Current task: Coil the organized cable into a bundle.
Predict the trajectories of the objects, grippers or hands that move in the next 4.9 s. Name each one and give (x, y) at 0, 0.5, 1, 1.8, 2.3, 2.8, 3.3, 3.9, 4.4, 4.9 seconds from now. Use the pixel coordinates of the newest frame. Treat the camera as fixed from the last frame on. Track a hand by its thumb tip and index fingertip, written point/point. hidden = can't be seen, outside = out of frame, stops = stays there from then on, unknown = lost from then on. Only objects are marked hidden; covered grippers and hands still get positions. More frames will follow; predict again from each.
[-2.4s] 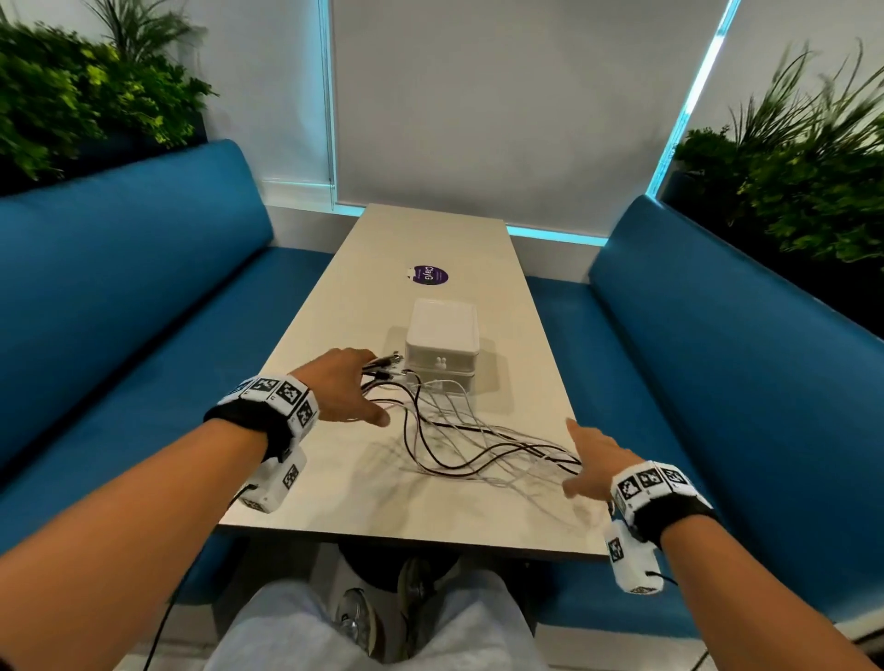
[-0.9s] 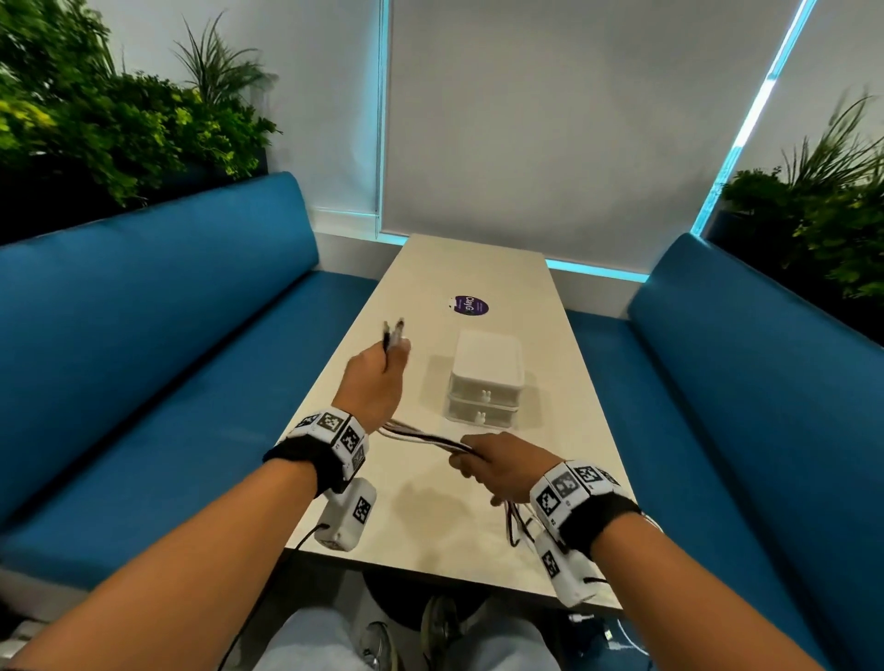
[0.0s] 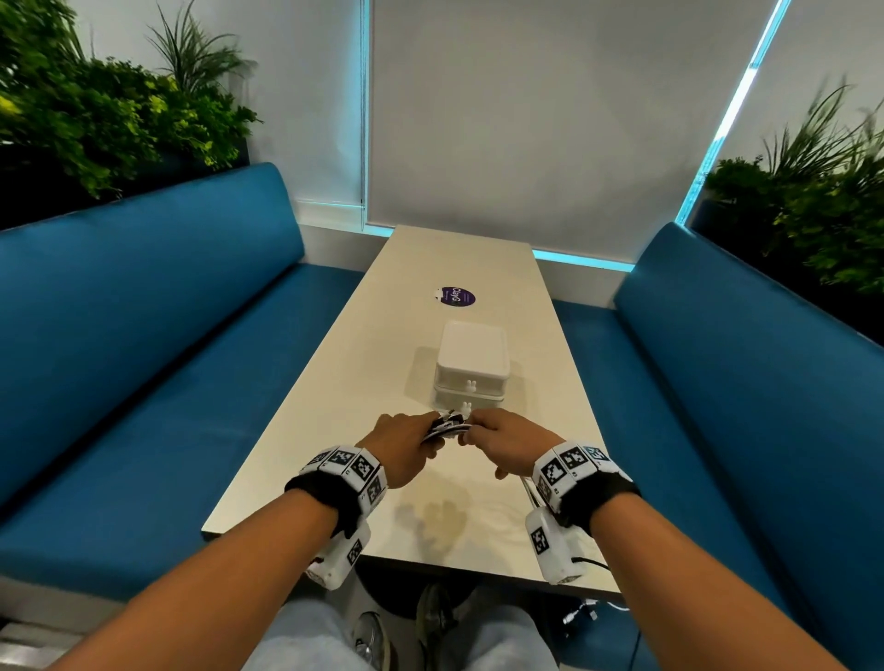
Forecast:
bundle of black and white cables: (449, 426) (449, 417) (446, 395) (408, 435) (420, 431) (445, 445) (454, 459) (455, 467) (431, 425) (425, 408)
left hand: (430, 436)/(441, 439) (441, 425)/(419, 427) (427, 399)/(413, 412) (400, 373)/(409, 407) (438, 386)/(421, 416) (469, 464)/(436, 466) (429, 457)/(433, 453) (445, 472)/(429, 467) (433, 427)/(412, 437) (439, 414)/(415, 412)
right hand: (469, 431)/(465, 445) (466, 422)/(469, 434) (480, 441)/(482, 439) (445, 483)/(451, 487) (458, 483)/(473, 491) (465, 459)/(479, 468) (471, 468)/(490, 476) (472, 470)/(494, 478) (471, 465)/(488, 476) (471, 456)/(476, 469)

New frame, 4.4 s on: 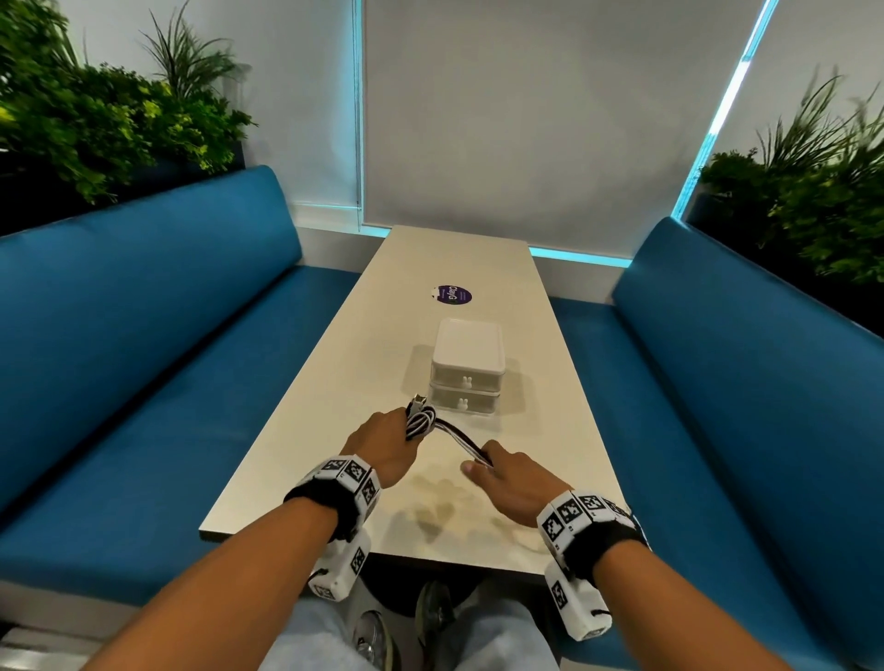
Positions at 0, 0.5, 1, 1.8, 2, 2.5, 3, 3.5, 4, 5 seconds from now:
bundle of black and white cables: (425, 421) (420, 404) (423, 414) (432, 393) (433, 392) (421, 393) (426, 392) (428, 390) (438, 406) (417, 390)
left hand: (428, 423)/(407, 434) (434, 410)/(411, 409) (464, 417)/(428, 421) (450, 389)/(446, 396) (447, 394)/(444, 393) (440, 397)/(436, 391) (442, 397)/(439, 390) (441, 388)/(423, 377) (455, 415)/(442, 397) (423, 369)/(420, 365)
right hand: (465, 460)/(483, 471) (466, 451)/(471, 464) (443, 459)/(437, 466) (449, 455)/(451, 475) (450, 456)/(451, 476) (449, 449)/(448, 467) (448, 445)/(447, 459) (446, 453)/(441, 432) (460, 393)/(447, 396) (471, 459)/(466, 462)

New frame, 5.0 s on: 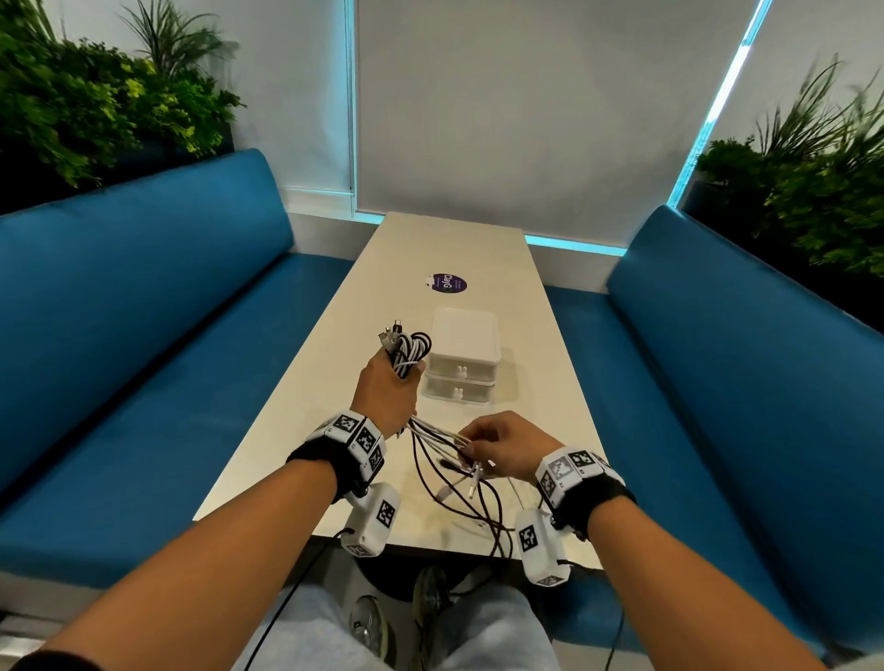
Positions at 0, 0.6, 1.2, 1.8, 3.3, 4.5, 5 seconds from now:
bundle of black and white cables: (412, 380) (423, 369) (397, 354) (373, 344) (422, 353) (461, 439) (459, 429)
left hand: (418, 359)/(415, 355) (435, 346)/(430, 335) (402, 338)/(396, 321) (380, 333)/(369, 319) (437, 350)/(432, 356) (431, 441)/(437, 444) (459, 455)/(442, 443)
right hand: (466, 449)/(461, 452) (476, 447)/(479, 440) (458, 423)/(466, 421) (548, 479)/(519, 435) (392, 452)/(410, 417) (450, 466)/(453, 444) (454, 458)/(459, 439)

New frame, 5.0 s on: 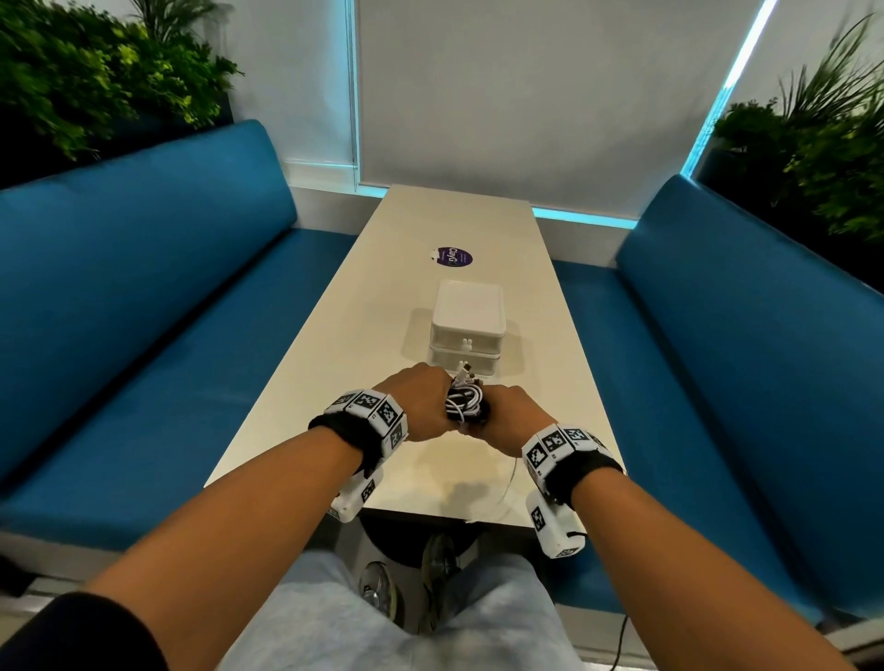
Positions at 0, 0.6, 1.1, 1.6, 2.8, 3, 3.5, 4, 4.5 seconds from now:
bundle of black and white cables: (464, 400) (442, 361) (447, 380) (453, 369) (449, 352) (448, 355) (443, 342) (452, 393) (457, 399)
left hand: (464, 425)/(447, 414) (444, 369)/(419, 376) (483, 378)/(463, 397) (465, 375)/(456, 389) (476, 357)/(473, 356) (480, 359)/(472, 369) (464, 349)/(452, 352) (454, 421)/(442, 413) (442, 420)/(448, 400)
right hand: (459, 429)/(464, 410) (496, 411)/(498, 416) (451, 412)/(449, 391) (447, 418)/(457, 412) (437, 417)/(449, 403) (442, 420)/(443, 391) (424, 418)/(437, 422) (441, 427)/(441, 427) (451, 429)/(444, 425)

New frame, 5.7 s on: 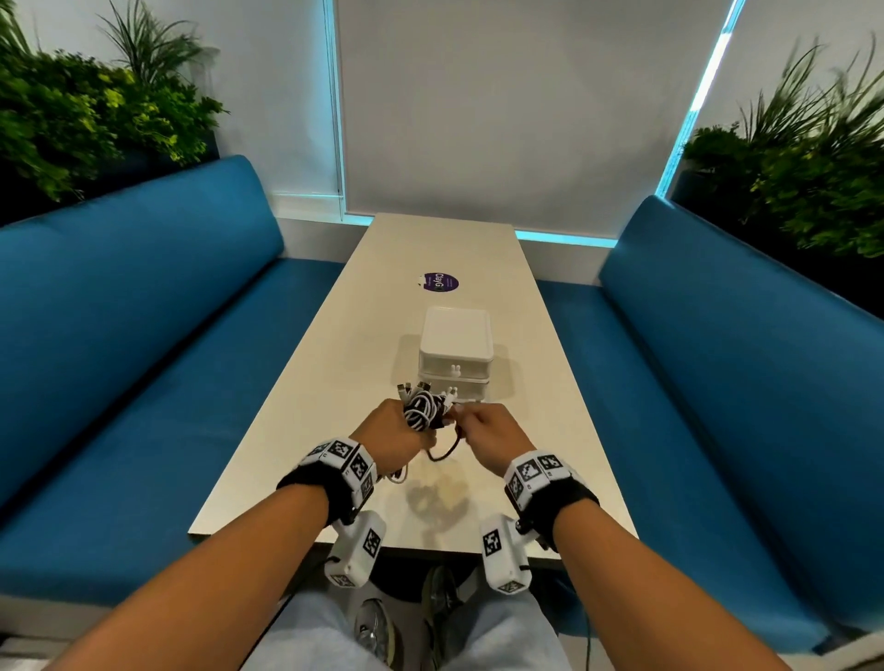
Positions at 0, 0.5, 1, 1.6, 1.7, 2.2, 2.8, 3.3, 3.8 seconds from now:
bundle of black and white cables: (424, 414) (430, 412) (434, 414) (419, 385) (427, 401) (447, 463) (446, 489) (462, 481) (453, 467)
left hand: (434, 440)/(424, 441) (451, 431)/(453, 426) (448, 441)/(447, 431) (444, 395)/(429, 404) (445, 416)/(432, 416) (428, 467)/(434, 449) (425, 470)/(434, 455) (436, 463)/(436, 453) (429, 464)/(444, 447)
right hand: (455, 409)/(443, 431) (455, 401)/(444, 400) (456, 419)/(442, 420) (426, 468)/(420, 481) (437, 465)/(429, 476) (462, 480)/(459, 464) (434, 470)/(448, 474) (437, 504)/(452, 495) (450, 500)/(455, 491)

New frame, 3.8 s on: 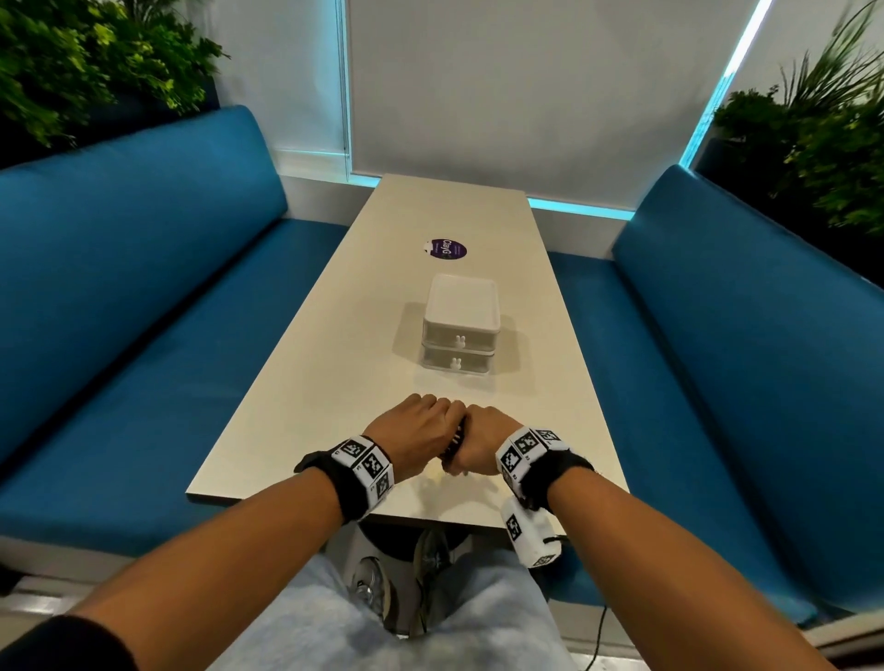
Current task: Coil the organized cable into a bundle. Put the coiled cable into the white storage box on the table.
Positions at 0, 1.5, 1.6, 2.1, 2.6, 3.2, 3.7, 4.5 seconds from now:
bundle of black and white cables: (454, 440) (450, 424) (448, 419) (443, 413) (451, 410) (451, 330) (446, 344) (447, 344)
left hand: (429, 435)/(445, 419) (417, 413)/(433, 391) (413, 410)/(430, 389) (425, 418)/(428, 409) (431, 417)/(434, 421) (424, 370)/(409, 375) (459, 384)/(437, 390) (433, 377)/(420, 383)
right hand: (450, 472)/(455, 464) (438, 458)/(437, 436) (439, 450)/(437, 431) (448, 429)/(446, 418) (455, 413)/(458, 408) (472, 344)/(469, 333) (462, 364)/(468, 351) (467, 362)/(470, 350)

